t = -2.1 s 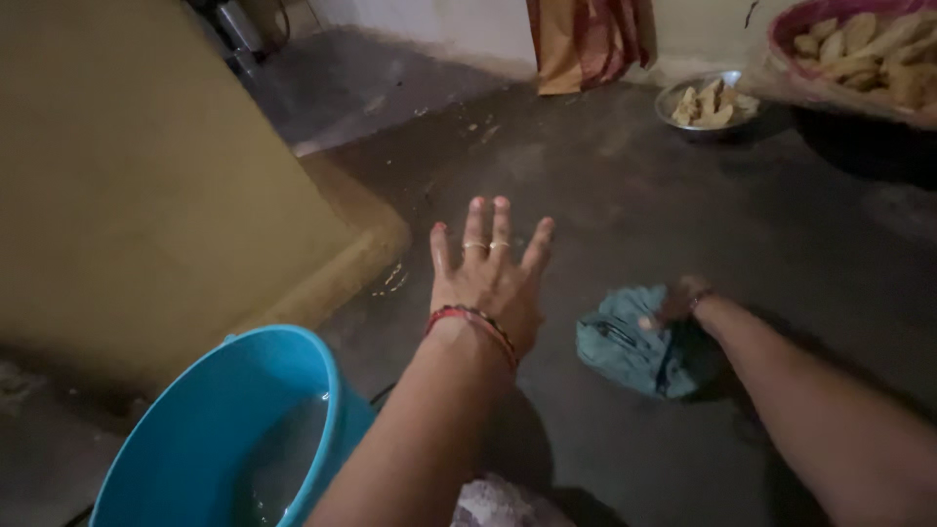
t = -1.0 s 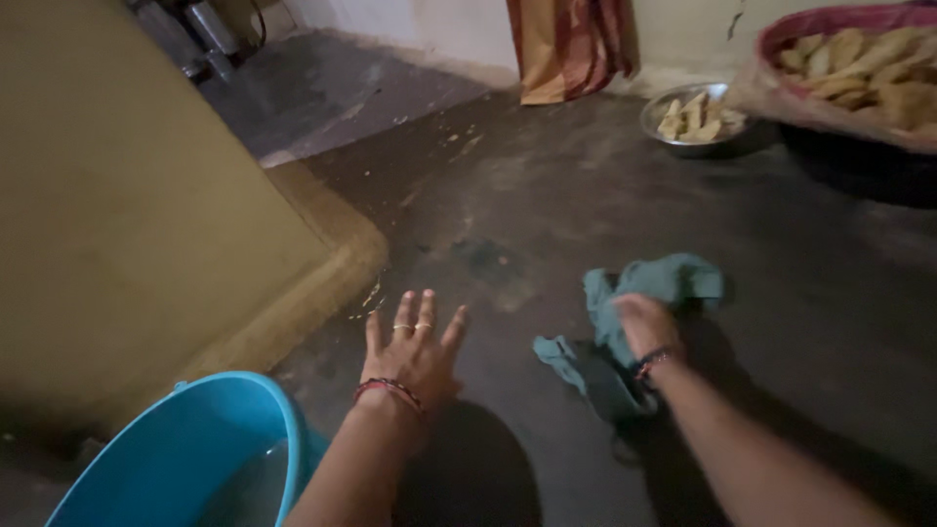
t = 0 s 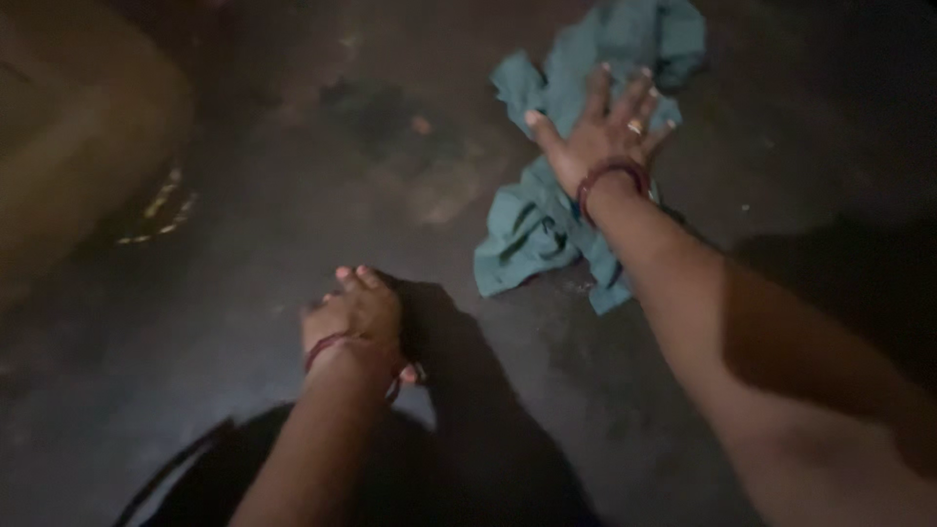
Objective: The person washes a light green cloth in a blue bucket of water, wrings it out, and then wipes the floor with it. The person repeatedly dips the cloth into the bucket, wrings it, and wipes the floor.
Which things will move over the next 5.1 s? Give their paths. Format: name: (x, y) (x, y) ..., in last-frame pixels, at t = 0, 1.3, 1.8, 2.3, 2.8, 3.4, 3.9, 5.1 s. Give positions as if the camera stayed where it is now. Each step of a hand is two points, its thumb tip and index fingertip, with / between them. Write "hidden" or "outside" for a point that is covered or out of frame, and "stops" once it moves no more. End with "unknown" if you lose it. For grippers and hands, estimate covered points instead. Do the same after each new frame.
light green cloth: (586, 146) (455, 170) (603, 201) (572, 197) (553, 194) (257, 340) (263, 368) (601, 318)
left hand: (411, 382)/(359, 266) (465, 384)/(418, 260) (412, 381)/(360, 271) (409, 410)/(333, 326) (428, 494)/(327, 417) (362, 469)/(350, 446) (401, 479)/(352, 441) (635, 488)/(541, 347)
right hand: (535, 123)/(608, 66) (503, 180)/(488, 127) (601, 247)/(637, 190) (556, 241)/(597, 183) (547, 245)/(580, 176) (271, 389)/(253, 321) (303, 382)/(265, 334) (636, 353)/(640, 299)

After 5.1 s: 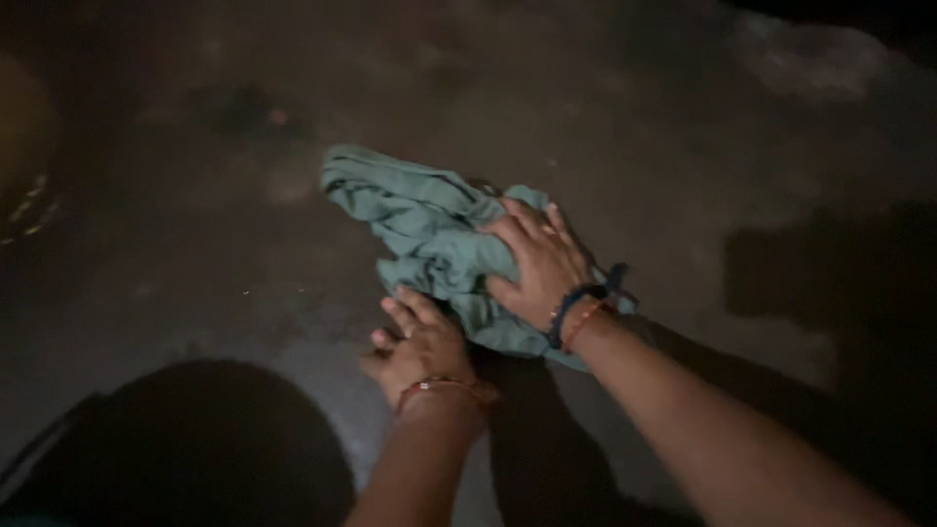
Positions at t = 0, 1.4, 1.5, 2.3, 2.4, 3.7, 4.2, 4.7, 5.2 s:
light green cloth: (457, 252) (738, 322) (646, 306) (346, 232) (337, 236) (330, 249) (339, 275) (332, 282) (300, 246)
left hand: (494, 397)/(399, 285) (428, 366)/(366, 259) (412, 374)/(344, 272) (267, 403)/(244, 325) (225, 418)/(245, 330) (203, 427)/(156, 334) (226, 467)/(207, 396) (241, 479)/(192, 387) (295, 441)/(264, 380)
right hand: (493, 279)/(489, 228) (703, 368)/(738, 379) (614, 345)/(657, 332) (360, 308)/(362, 258) (360, 305)/(356, 256) (349, 306)/(349, 255) (353, 324)/(360, 270) (345, 313)/(352, 262) (321, 271)/(318, 225)

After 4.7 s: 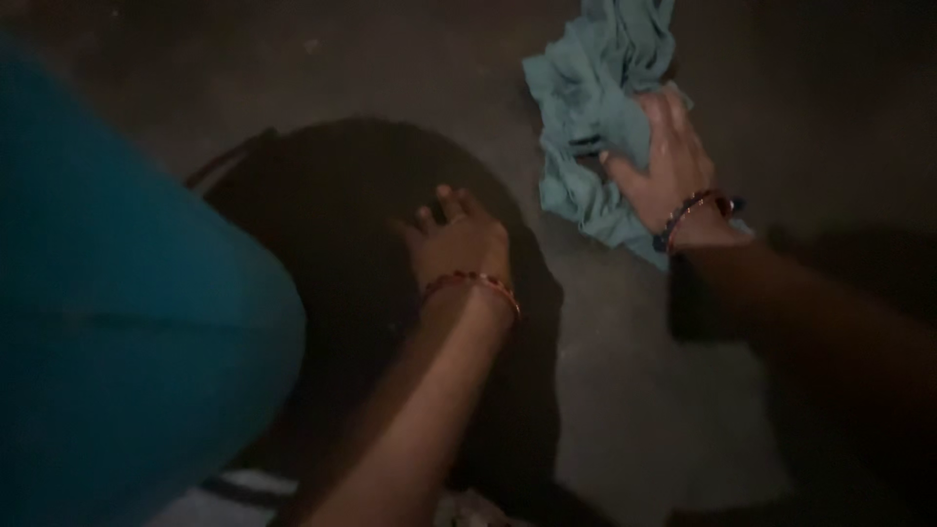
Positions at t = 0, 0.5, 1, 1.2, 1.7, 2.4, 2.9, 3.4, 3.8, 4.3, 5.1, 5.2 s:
light green cloth: (603, 117) (560, 75) (766, 137) outside (858, 226) (584, 108) (542, 77) (508, 78) (494, 97) (500, 102) (473, 73) (455, 59)
blue plastic bucket: (117, 300) (117, 300) (117, 300) (117, 300) (117, 300) (117, 300) (117, 300) outside outside outside outside outside
left hand: (495, 295)/(458, 188) (527, 282)/(504, 211) (526, 337)/(489, 203) (527, 330)/(491, 196) (500, 288)/(485, 183) (431, 263)/(427, 151) (312, 96)/outside (185, 152)/(112, 46) (201, 174)/(49, 127) (46, 425)/outside (163, 418)/(52, 392) (165, 416)/(54, 390)
right hand: (607, 157)/(636, 97) (572, 112)/(591, 52) (816, 166)/(828, 119) (837, 221)/(866, 179) (768, 290)/(817, 252) (514, 184)/(548, 138) (489, 177)/(510, 126) (471, 155)/(488, 105) (467, 165)/(484, 113) (467, 165)/(485, 114) (409, 55)/(430, 3) (388, 41)/outside

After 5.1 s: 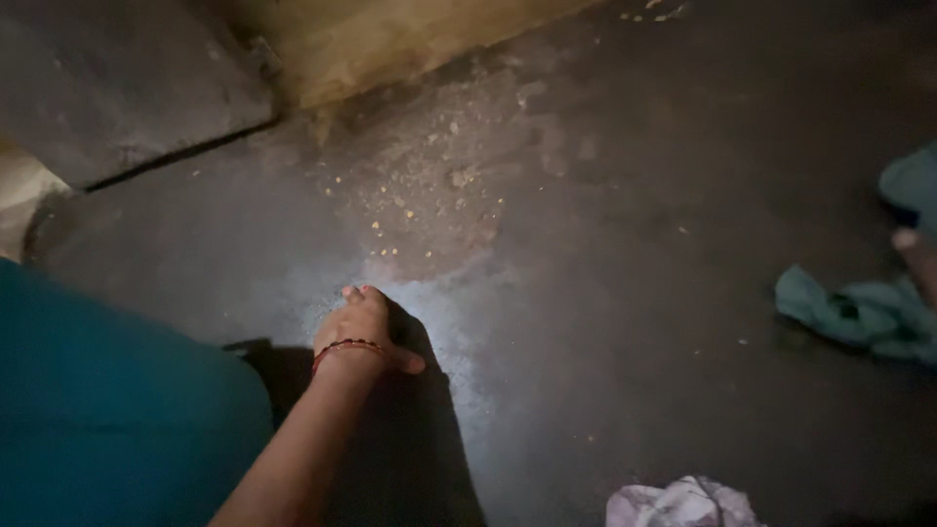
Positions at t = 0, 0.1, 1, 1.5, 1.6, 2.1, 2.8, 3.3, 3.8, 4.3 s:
light green cloth: (886, 293) (874, 269) (560, 166) (582, 252) (618, 260) (733, 297) (855, 451) outside outside outside
left hand: (416, 373)/(361, 284) (421, 375)/(365, 284) (442, 393)/(390, 290) (441, 373)/(470, 285) (464, 392)/(506, 290) (480, 434)/(517, 286) outside/(500, 491) outside outside outside
right hand: (825, 235)/(886, 209) (813, 211)/(871, 185) (533, 220)/(545, 170) (621, 313)/(603, 260) (675, 322)/(657, 269) (785, 365)/(788, 314) outside/(893, 508) outside outside outside

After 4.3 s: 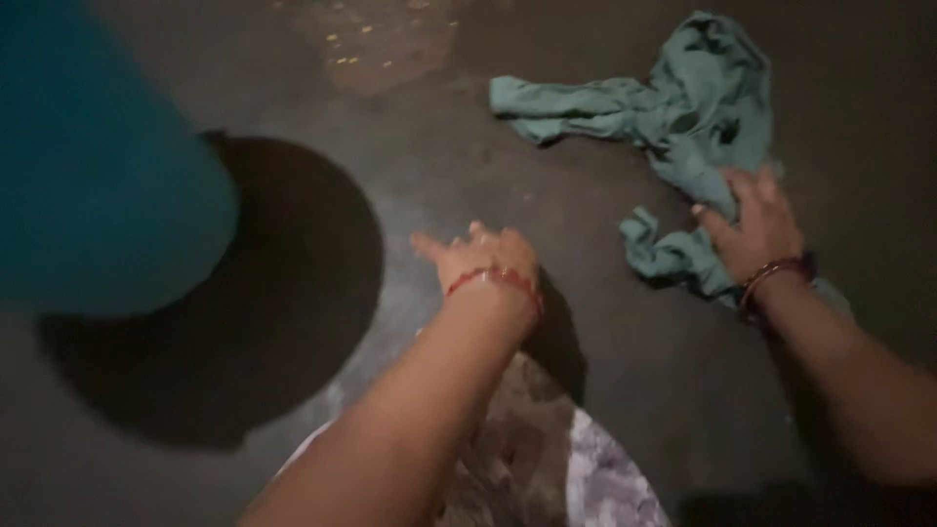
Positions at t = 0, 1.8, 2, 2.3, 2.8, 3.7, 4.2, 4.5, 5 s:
light green cloth: (703, 146) (778, 171) (794, 177) (746, 202) (578, 169) (603, 134) (609, 124) (626, 136) (626, 161)
left hand: (519, 297)/(501, 248) (434, 307)/(448, 228) (436, 300)/(445, 216) (442, 302)/(448, 212) (443, 288)/(445, 206) (345, 240)/(337, 162) (348, 249)/(357, 173) (369, 236)/(368, 178) (417, 277)/(405, 205)
right hand: (698, 213)/(723, 172) (801, 218)/(841, 201) (808, 244)/(848, 236) (697, 267)/(734, 243) (506, 225)/(526, 184) (538, 185)/(560, 145) (550, 192)/(573, 151) (568, 201)/(595, 161) (576, 209)/(602, 173)

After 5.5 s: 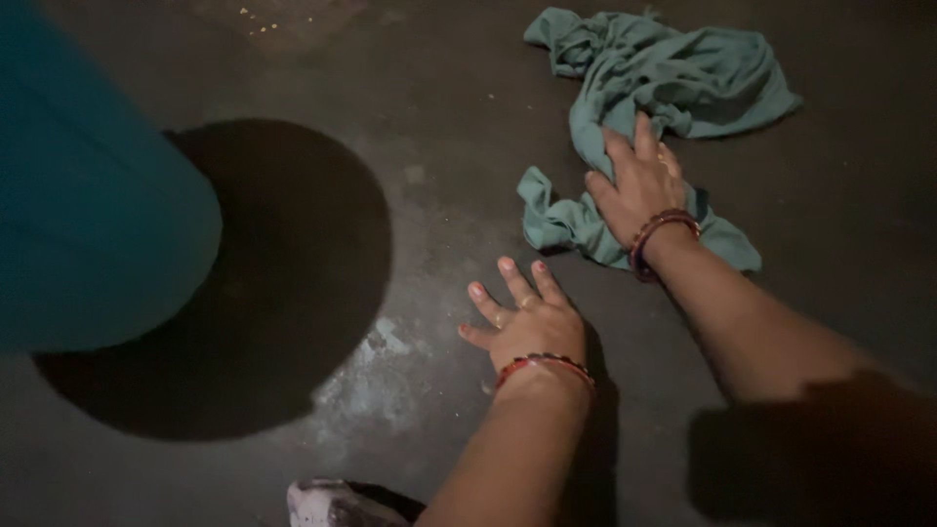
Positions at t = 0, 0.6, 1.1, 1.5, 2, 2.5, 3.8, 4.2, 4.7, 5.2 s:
light green cloth: (644, 114) (788, 175) (901, 207) (671, 201) (533, 158) (408, 125) (505, 235) (538, 231) (529, 241) (512, 232)
left hand: (541, 378)/(531, 263) (587, 418)/(535, 264) (593, 394)/(516, 253) (519, 356)/(462, 274) (371, 399)/(301, 305) (389, 395)/(329, 293) (403, 382)/(369, 302) (417, 400)/(387, 311) (423, 384)/(403, 333) (605, 431)/(562, 363)
right hand: (591, 174)/(606, 127) (876, 256)/(855, 202) (934, 336)/outside (605, 299)/(630, 243) (441, 215)/(459, 162) (361, 199)/(349, 157) (584, 290)/(561, 240) (622, 292)/(604, 243) (642, 297)/(625, 252) (621, 280)/(609, 236)

